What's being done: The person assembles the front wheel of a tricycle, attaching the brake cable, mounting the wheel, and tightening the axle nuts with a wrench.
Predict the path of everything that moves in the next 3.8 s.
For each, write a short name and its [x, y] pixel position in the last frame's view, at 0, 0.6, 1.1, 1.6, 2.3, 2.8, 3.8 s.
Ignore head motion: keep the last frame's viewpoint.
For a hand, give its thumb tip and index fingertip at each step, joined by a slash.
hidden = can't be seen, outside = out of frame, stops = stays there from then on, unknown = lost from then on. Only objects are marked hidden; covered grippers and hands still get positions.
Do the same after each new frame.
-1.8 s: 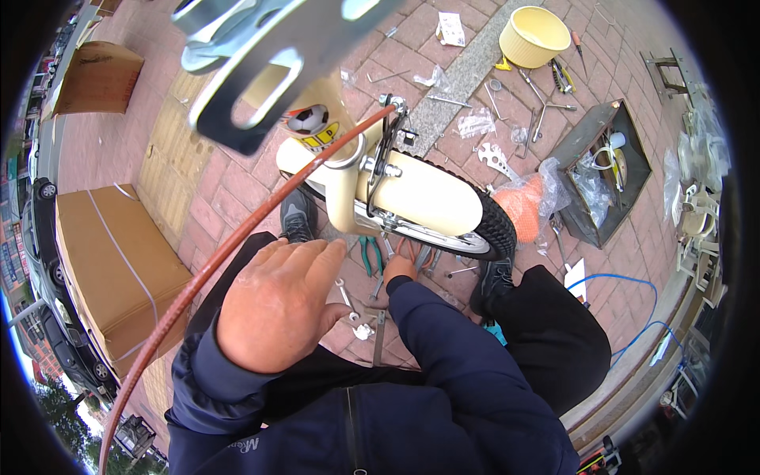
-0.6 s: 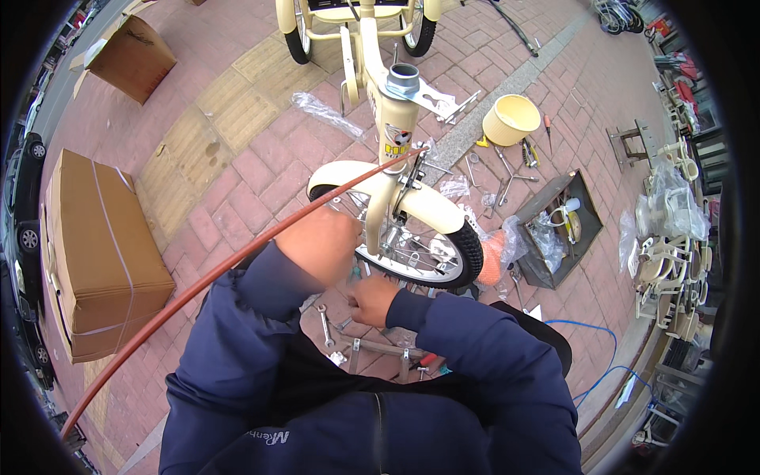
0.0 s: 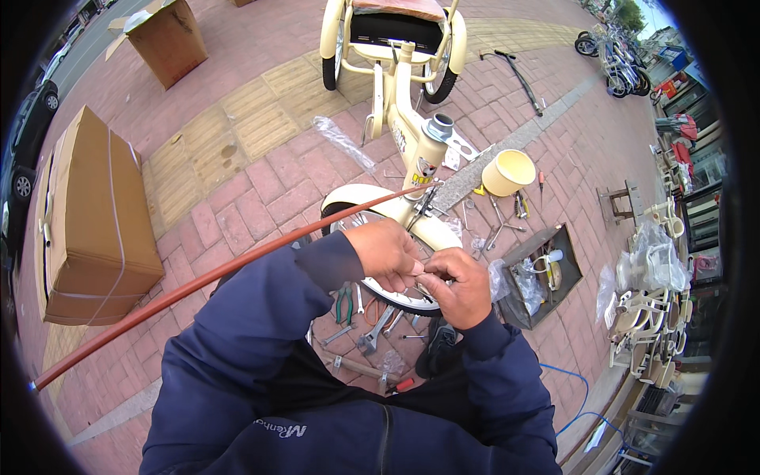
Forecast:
cream tricycle with steerable front wheel: [413, 196] [406, 201] [404, 202] [404, 201] [402, 201] [393, 196] [400, 202]
left hand: [421, 267]/[413, 273] [392, 187]/[389, 198] [393, 184]/[385, 200] [392, 184]/[382, 203] [380, 187]/[383, 191] [375, 180]/[382, 185] [389, 192]/[389, 197]
right hand: [425, 276]/[431, 266] [441, 277]/[448, 267] [456, 275]/[461, 267] [451, 279]/[457, 269] [462, 273]/[467, 263] [492, 259]/[496, 254] [404, 331]/[405, 332]

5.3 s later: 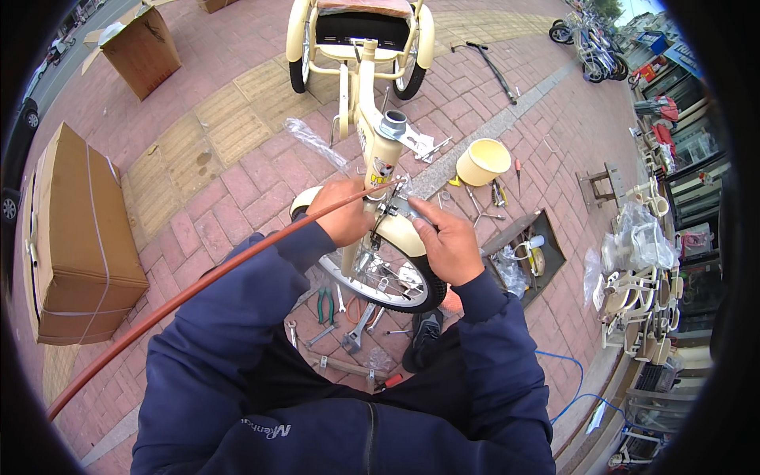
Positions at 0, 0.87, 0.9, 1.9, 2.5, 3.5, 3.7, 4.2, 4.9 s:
flat silver slotted bracket: [406, 209] [394, 208] [394, 207] [393, 202] [393, 209] [391, 208] [389, 209] [405, 204] [419, 220]
left hand: [367, 212]/[363, 198] [358, 201]/[359, 203] [358, 199]/[360, 203] [361, 185]/[366, 186] [353, 201]/[361, 194] [364, 194]/[368, 192] [357, 197]/[365, 196] [364, 188]/[363, 195] [364, 187]/[353, 199]
right hand: [419, 222]/[415, 201] [409, 215]/[404, 201] [410, 215]/[404, 200] [411, 210]/[406, 197] [408, 217]/[399, 201] [410, 217]/[402, 204] [406, 217]/[400, 206] [405, 214]/[407, 195] [366, 339]/[371, 334]

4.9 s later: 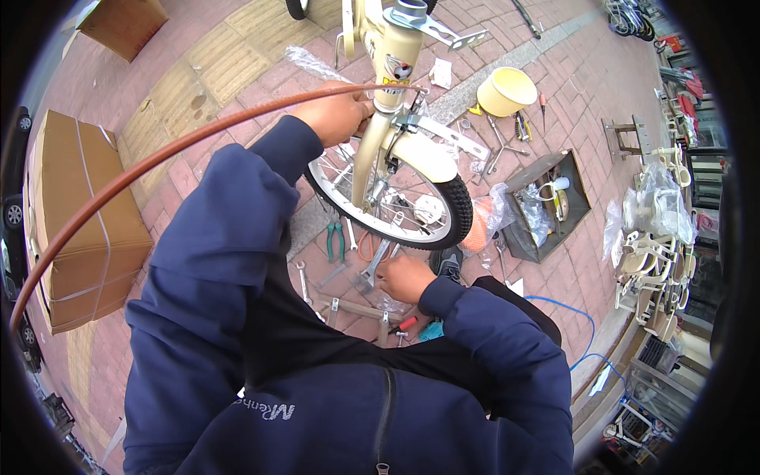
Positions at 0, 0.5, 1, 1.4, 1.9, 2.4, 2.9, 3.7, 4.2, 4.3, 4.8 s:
cream tricycle with steerable front wheel: [385, 114] [382, 123] [382, 123] [379, 133] [395, 118] [416, 111] [423, 118] stops
small steel socket wrench: [334, 275] [334, 275] [351, 271] [366, 267] [389, 261] [427, 154] [385, 108] [381, 101] [378, 92] [378, 90] [375, 114]
left hand: [374, 108]/[361, 122] [329, 155]/[317, 152] [338, 201]/[329, 182] [379, 190]/[371, 176] [391, 179]/[385, 168] [404, 177]/[401, 165] [409, 179]/[408, 167] stops
right hand: [380, 281]/[385, 275] [334, 274]/[334, 272] [349, 241]/[352, 243] [339, 282]/[345, 286] [380, 271]/[396, 265] [421, 148]/[413, 142] [393, 105]/[399, 100] [381, 113]/[392, 110] [385, 103]/[398, 104] [385, 103]/[398, 104] [379, 115]/[385, 112]

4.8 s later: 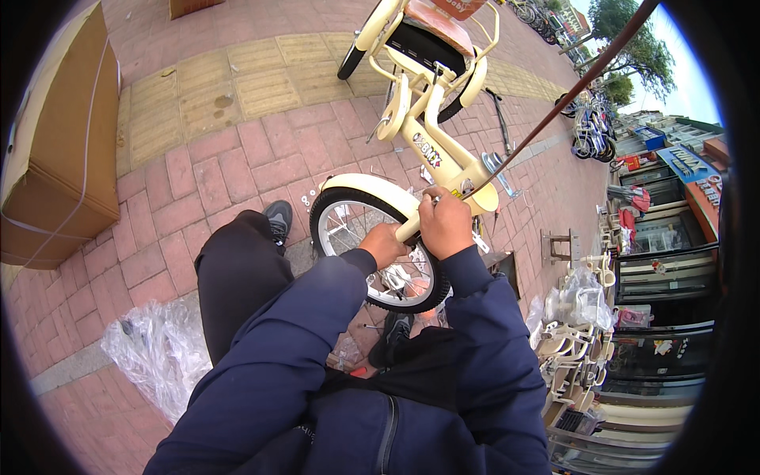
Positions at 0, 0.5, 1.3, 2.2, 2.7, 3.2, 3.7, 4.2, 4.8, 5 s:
cream tricycle with steerable front wheel: [427, 207] [432, 206] [431, 206] [427, 206] [426, 205] [424, 207] [428, 205] [425, 206] [412, 201] [406, 195]
small steel socket wrench: [433, 199] [409, 226] [436, 185] [434, 182] [429, 202] [427, 203] [423, 202] [425, 203] [452, 294] [451, 274]
left hand: [408, 251]/[408, 240] [408, 248]/[407, 238] [408, 250]/[406, 241] [408, 251]/[406, 241] [408, 249]/[404, 239] [405, 249]/[403, 242] [405, 247]/[403, 239] [404, 250]/[401, 242] [394, 245]/[392, 237] [387, 240]/[384, 232]
right hand: [424, 199]/[425, 197] [407, 220]/[411, 213] [428, 188]/[432, 193] [422, 191]/[427, 196] [421, 202]/[424, 197] [417, 202]/[422, 200] [416, 203]/[420, 200] [415, 202]/[418, 200] [444, 283]/[446, 287] [444, 269]/[444, 268]

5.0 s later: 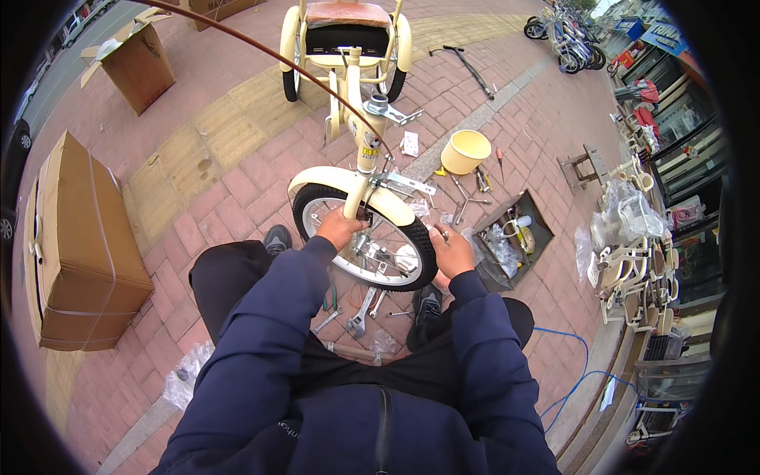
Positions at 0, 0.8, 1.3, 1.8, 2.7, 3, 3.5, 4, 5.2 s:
cream tricycle with steerable front wheel: [365, 176] [338, 183] [340, 186] [359, 179] [394, 169] stops
small steel socket wrench: [443, 234] [364, 282] hidden hidden hidden hidden hidden hidden hidden
left hand: [365, 224]/[362, 217] [338, 202]/[333, 180] [337, 199]/[330, 181] [345, 193]/[342, 177] [339, 185]/[337, 168] [276, 219]/[276, 219] [308, 229]/[301, 223] [304, 226]/[304, 224] [307, 215]/[309, 214]
right hand: [431, 232]/[436, 231] [344, 292]/[351, 288] [367, 315]/[374, 319] [376, 244]/[357, 254] [371, 256]/[389, 238] [372, 263]/[397, 237] [380, 269]/[409, 247] [376, 271]/[414, 249] [375, 276]/[412, 252]

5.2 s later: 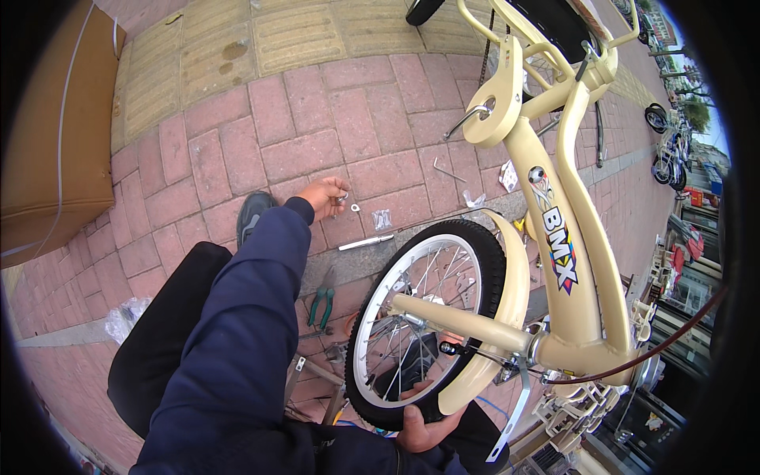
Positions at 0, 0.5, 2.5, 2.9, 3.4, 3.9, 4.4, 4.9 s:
round silver washer: [342, 195] hidden [468, 444] [473, 429] hidden hidden hidden hidden
silver tabbed axle washer: [355, 208] hidden [447, 406] [463, 400] [488, 384] [411, 292] [403, 291] [401, 287]
silver axle nut: hidden hidden [436, 410] [452, 402] hidden hidden hidden hidden
left hand: [346, 191]/[348, 187] [357, 206]/[352, 202] [472, 400]/[471, 404] [489, 370]/[492, 391] [500, 402]/[481, 418] [578, 343]/[525, 380] [586, 304]/[554, 339] [579, 310]/[547, 341]
right hand: [409, 407]/[459, 376] [409, 406]/[461, 376] [475, 440]/[486, 432] [472, 418]/[484, 412] [506, 391]/[502, 385] [419, 300]/[416, 290] [412, 296]/[408, 288] [404, 295]/[403, 286]

